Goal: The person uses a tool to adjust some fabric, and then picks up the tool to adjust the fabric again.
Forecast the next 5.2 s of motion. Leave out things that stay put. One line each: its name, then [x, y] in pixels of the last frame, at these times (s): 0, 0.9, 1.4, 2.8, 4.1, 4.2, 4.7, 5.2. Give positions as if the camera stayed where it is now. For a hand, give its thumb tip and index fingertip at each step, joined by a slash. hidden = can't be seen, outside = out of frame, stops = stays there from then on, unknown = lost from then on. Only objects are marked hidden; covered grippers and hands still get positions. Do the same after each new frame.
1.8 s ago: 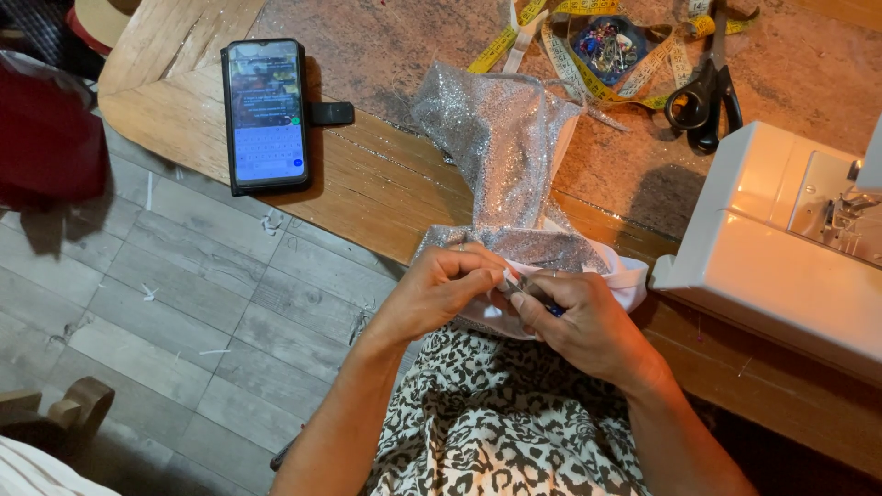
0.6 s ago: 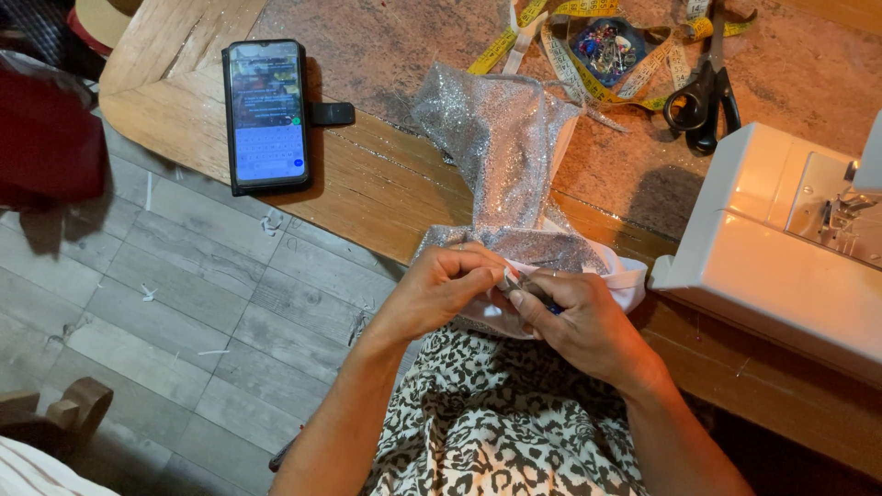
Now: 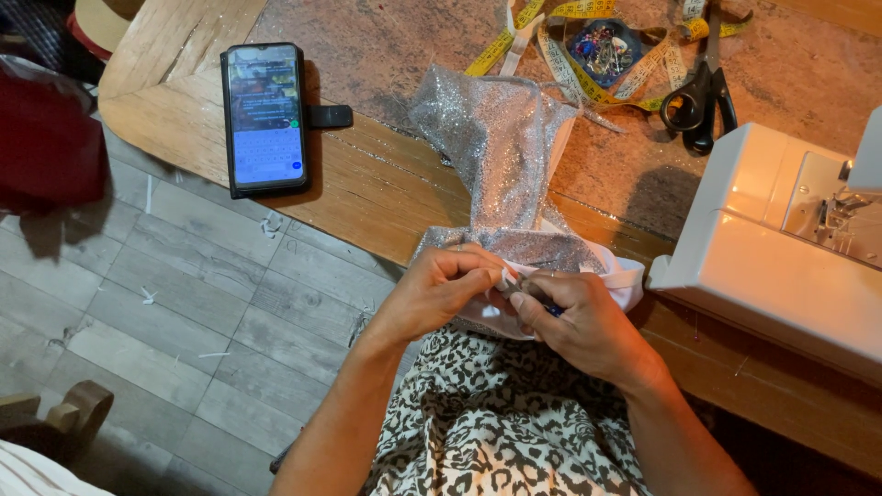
left hand: [501, 277]/[513, 283] [502, 279]/[512, 287] [502, 277]/[513, 283] [499, 272]/[511, 283] [485, 263]/[501, 273] stops

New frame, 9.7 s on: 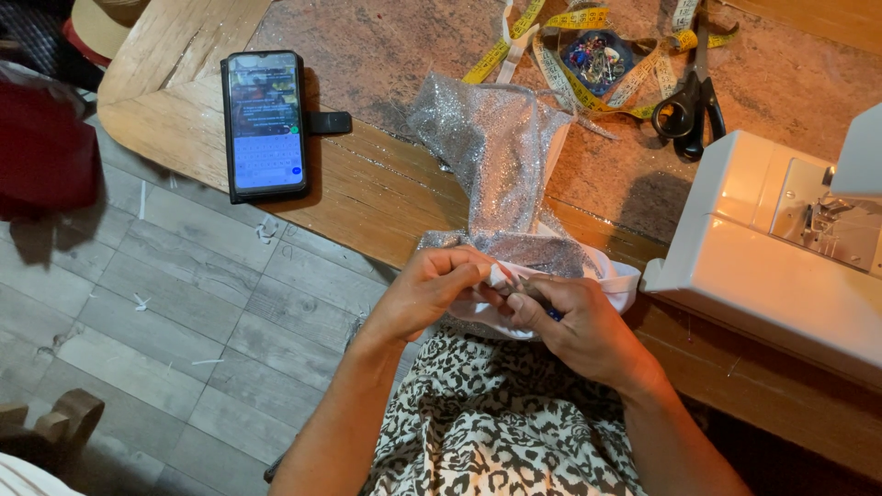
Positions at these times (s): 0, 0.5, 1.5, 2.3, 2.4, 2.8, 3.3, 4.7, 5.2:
blue-handled seam ripper: [542, 303] [541, 303] [541, 303] [540, 306] [540, 306] [541, 307] [539, 308] [542, 290] [543, 284]
left hand: [487, 264]/[496, 282] [488, 265]/[498, 281] [487, 265]/[496, 285] [485, 271]/[492, 289] [485, 271]/[492, 289] [487, 272]/[494, 290] [489, 272]/[497, 290] [499, 290]/[498, 277] [506, 282]/[500, 276]
right hand: [509, 295]/[513, 322] [506, 298]/[521, 325] [508, 295]/[514, 322] [502, 300]/[520, 329] [502, 301]/[520, 330] [504, 301]/[520, 327] [505, 301]/[520, 327] [510, 283]/[513, 271] [504, 280]/[497, 280]

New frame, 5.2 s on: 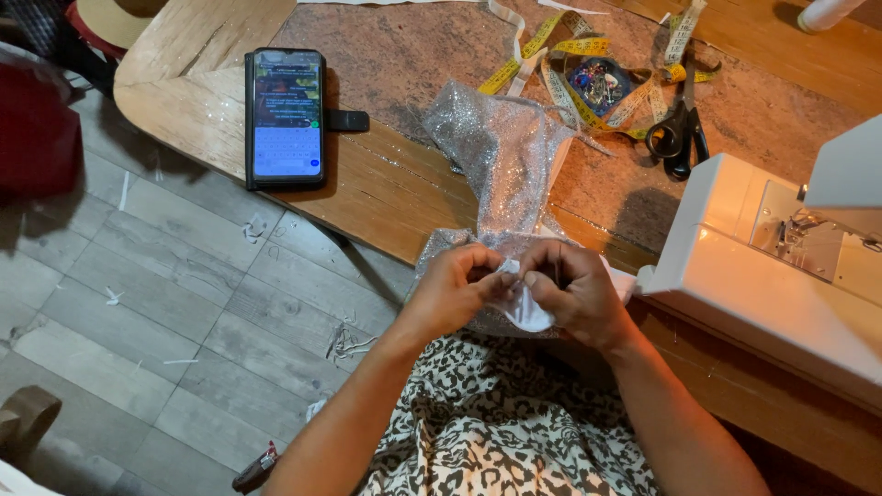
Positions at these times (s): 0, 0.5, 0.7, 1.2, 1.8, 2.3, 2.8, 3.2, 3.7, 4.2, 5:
blue-handled seam ripper: [554, 280] [584, 297] [585, 291] [559, 268] [547, 275] [525, 351] [522, 346] [510, 319] [505, 316] stops
left hand: [515, 280]/[508, 275] [515, 285]/[513, 279] [502, 289]/[504, 284] [455, 303]/[469, 287] [464, 292]/[476, 289] [464, 288]/[479, 284] [467, 288]/[482, 289] [466, 288]/[478, 283] stops
right hand: [517, 275]/[510, 275] [545, 284]/[548, 276] [543, 271]/[539, 251] [511, 273]/[511, 233] [515, 265]/[523, 251] [484, 293]/[512, 315] [480, 301]/[512, 319] [474, 303]/[507, 319] stops

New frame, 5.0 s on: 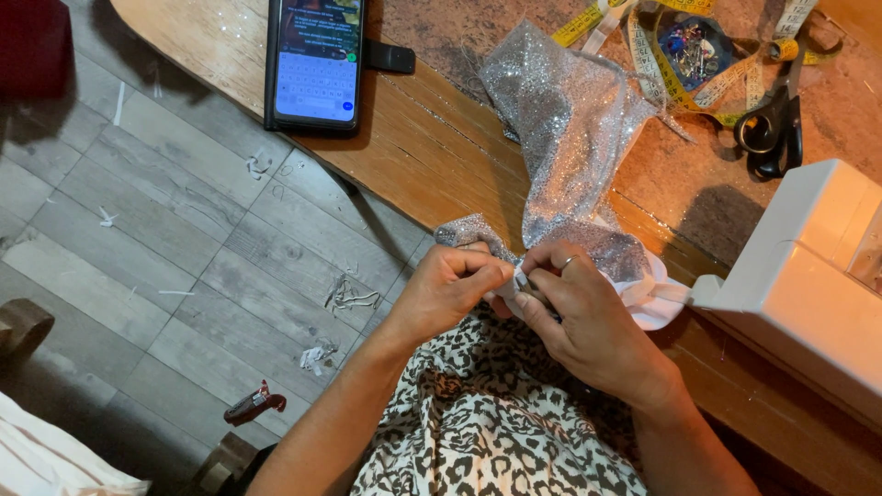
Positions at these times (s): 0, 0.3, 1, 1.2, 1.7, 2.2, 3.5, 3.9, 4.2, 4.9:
blue-handled seam ripper: [551, 310] [552, 310] [554, 308] [553, 311] [554, 308] [577, 315] [585, 350] [587, 286] [597, 280] [593, 290]
left hand: [511, 272]/[525, 268] [510, 271]/[526, 268] [509, 272]/[525, 271] [509, 271]/[522, 270] [509, 271]/[527, 270] [512, 281]/[511, 277] [518, 280]/[520, 276] [516, 294]/[521, 272] [500, 283]/[511, 268] [517, 278]/[528, 270]
right hand: [517, 295]/[548, 316] [515, 295]/[550, 315] [519, 290]/[548, 311] [519, 296]/[549, 315] [515, 290]/[545, 311] [537, 302]/[537, 283] [527, 349]/[533, 348] [540, 282]/[534, 242] [551, 277]/[548, 234] [549, 268]/[549, 236]

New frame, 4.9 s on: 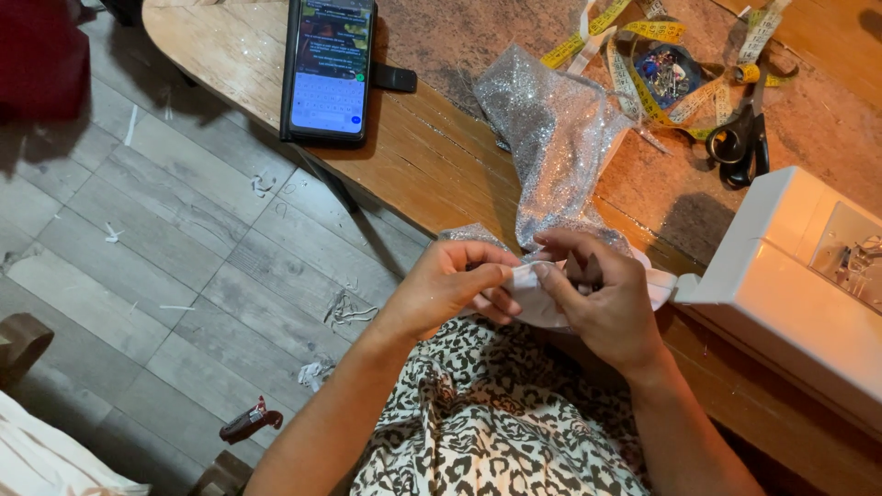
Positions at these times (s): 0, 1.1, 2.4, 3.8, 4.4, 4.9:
blue-handled seam ripper: [579, 280] [564, 291] [568, 244] [638, 257] [582, 245] hidden
left hand: [511, 272]/[521, 267] [498, 264]/[512, 260] [500, 271]/[502, 230] [485, 255]/[490, 261] [489, 264]/[492, 256] [485, 254]/[497, 251]
right hand: [539, 261]/[538, 232] [527, 273]/[530, 273] [518, 248]/[519, 242] [595, 195]/[608, 194] [532, 244]/[535, 218] [542, 250]/[532, 251]

